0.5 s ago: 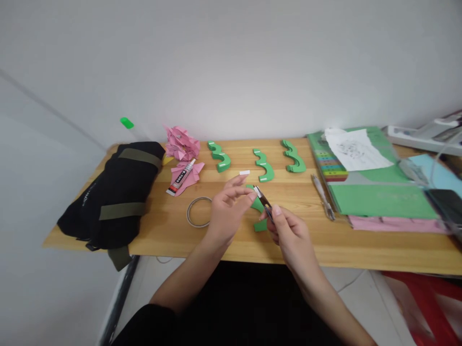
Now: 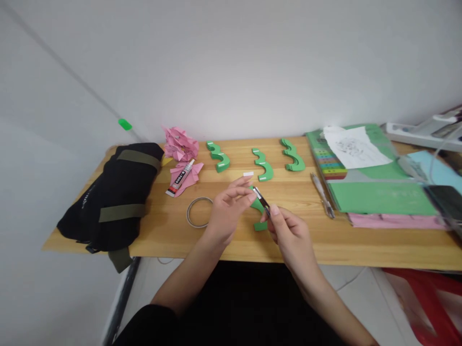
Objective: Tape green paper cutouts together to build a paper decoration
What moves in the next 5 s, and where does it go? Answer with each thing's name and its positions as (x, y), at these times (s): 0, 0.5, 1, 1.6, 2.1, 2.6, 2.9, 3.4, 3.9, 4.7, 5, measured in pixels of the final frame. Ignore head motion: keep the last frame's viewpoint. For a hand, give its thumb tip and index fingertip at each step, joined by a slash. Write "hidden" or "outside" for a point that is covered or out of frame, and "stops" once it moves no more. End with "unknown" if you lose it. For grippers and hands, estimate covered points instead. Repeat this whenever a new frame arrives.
blue-handled thread snips: (264, 204) (270, 211) (280, 226) (278, 229) (294, 205) (290, 200) stops
small white tape piece: (256, 193) (245, 194) (262, 215) (262, 220) (268, 204) hidden hidden hidden (258, 189) stops
small white tape piece: (248, 174) (242, 172) (260, 178) (267, 187) (262, 183) (251, 186) (240, 183) (255, 175) (252, 172) hidden hidden
left hand: (258, 196)/(255, 197) (248, 193)/(244, 194) (252, 210)/(269, 187) (258, 219)/(280, 197) (261, 207)/(262, 184) (271, 226)/(265, 189) (250, 211)/(250, 186) (248, 204)/(257, 172) (254, 200)/(251, 166) stops
right hand: (271, 206)/(263, 226) (275, 215)/(267, 227) (280, 228)/(278, 226) (276, 231)/(277, 228) (285, 206)/(285, 196) (281, 206)/(283, 202) (272, 214)/(278, 197) (267, 208)/(272, 203) (256, 188)/(261, 196) (255, 191)/(260, 197) (255, 192)/(260, 197)

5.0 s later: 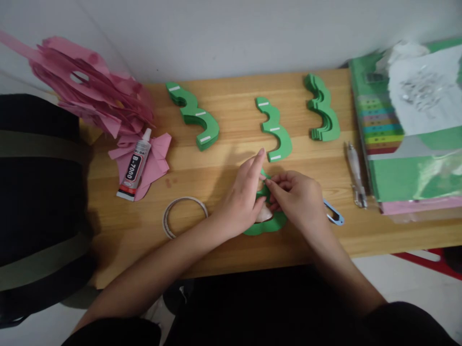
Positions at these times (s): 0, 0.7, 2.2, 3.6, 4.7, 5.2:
green wavy paper cutout: (266, 208) (268, 208) (293, 227) (269, 194) (268, 193) (266, 192)
small white tape piece: hidden hidden (302, 236) (284, 241) (284, 242) (281, 250)
left hand: (261, 195)/(267, 148) (262, 194)/(268, 148) (291, 260)/(298, 217) (301, 262)/(289, 246) (295, 254)/(289, 243) (289, 252)/(289, 240)
right hand: (262, 180)/(269, 187) (266, 180)/(279, 176) (307, 217)/(296, 214) (276, 205)/(281, 209) (275, 201)/(281, 210) (280, 202)/(283, 209)

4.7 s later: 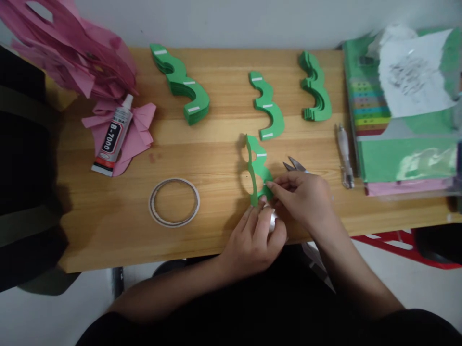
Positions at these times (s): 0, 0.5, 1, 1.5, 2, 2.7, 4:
green wavy paper cutout: (258, 173) (257, 172) (258, 173) (257, 170) (258, 171) (253, 173) (274, 188)
small white tape piece: (273, 221) (270, 229) (270, 229) (269, 229) (269, 223) hidden (301, 172)
left hand: (284, 232)/(278, 222) (278, 230)/(279, 218) (279, 231)/(277, 216) (278, 229)/(277, 217) (276, 227)/(275, 221) (273, 230)/(276, 227) (284, 206)/(275, 152)
right hand: (265, 181)/(271, 190) (270, 183)/(273, 190) (271, 184)/(272, 189) (269, 184)/(277, 188) (275, 199)/(267, 184) (272, 201)/(262, 187) (311, 179)/(288, 175)

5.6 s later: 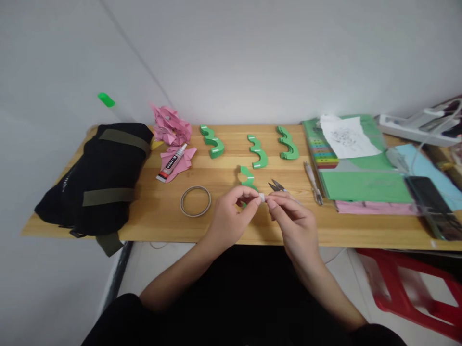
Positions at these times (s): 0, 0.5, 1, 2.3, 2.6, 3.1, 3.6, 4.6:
blue-handled thread snips: (279, 187) (279, 187) (279, 187) (290, 201) (280, 196) (279, 195) (279, 194) (276, 191)
small white tape piece: (262, 197) (264, 186) (263, 187) (261, 176) (267, 176) stops
left hand: (259, 199)/(260, 201) (261, 200)/(265, 204) (258, 192)/(264, 193) (264, 181)/(259, 184) (269, 183)/(266, 183) stops
right hand: (268, 202)/(264, 203) (267, 196)/(262, 190) (269, 197)/(262, 188) (303, 201)/(278, 216) (291, 201)/(273, 217) (286, 202)/(274, 215) (290, 201)/(276, 215) (284, 197)/(278, 215)

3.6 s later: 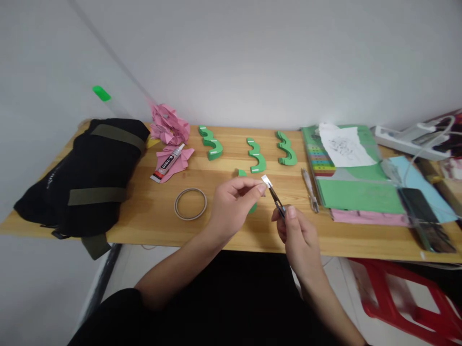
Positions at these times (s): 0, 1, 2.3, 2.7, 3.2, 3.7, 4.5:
blue-handled thread snips: (277, 201) (274, 197) (270, 212) (280, 197) (283, 188) stops
small white tape piece: (266, 181) (265, 183) (253, 194) (244, 185) (251, 187) (275, 168) (262, 170)
left hand: (264, 186)/(266, 187) (265, 188)/(266, 191) (254, 199)/(254, 177) (245, 187)/(238, 171) (244, 190)/(241, 175) (246, 204)/(241, 160) (251, 215)/(249, 181)
right hand: (288, 209)/(273, 223) (282, 204)/(274, 222) (274, 216)/(277, 222) (278, 200)/(285, 205) (256, 190)/(256, 192) (277, 170)/(281, 175) (260, 180)/(267, 179)

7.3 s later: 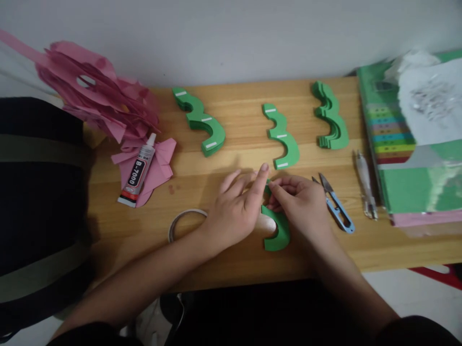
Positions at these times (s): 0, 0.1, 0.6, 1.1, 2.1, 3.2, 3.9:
green wavy paper cutout: (275, 218) (276, 218) (272, 213) (272, 213) (274, 205) stops
left hand: (255, 194)/(270, 167) (255, 197)/(272, 170) (256, 203)/(266, 169) (290, 271)/(316, 241) (262, 237)/(273, 225) (265, 236)/(270, 211) (263, 237)/(267, 210)
right hand: (267, 183)/(270, 191) (265, 183)/(269, 191) (291, 182)/(293, 185) (324, 249)/(308, 234) (272, 242)/(276, 249) (272, 209)/(279, 217) (271, 207)/(288, 218)

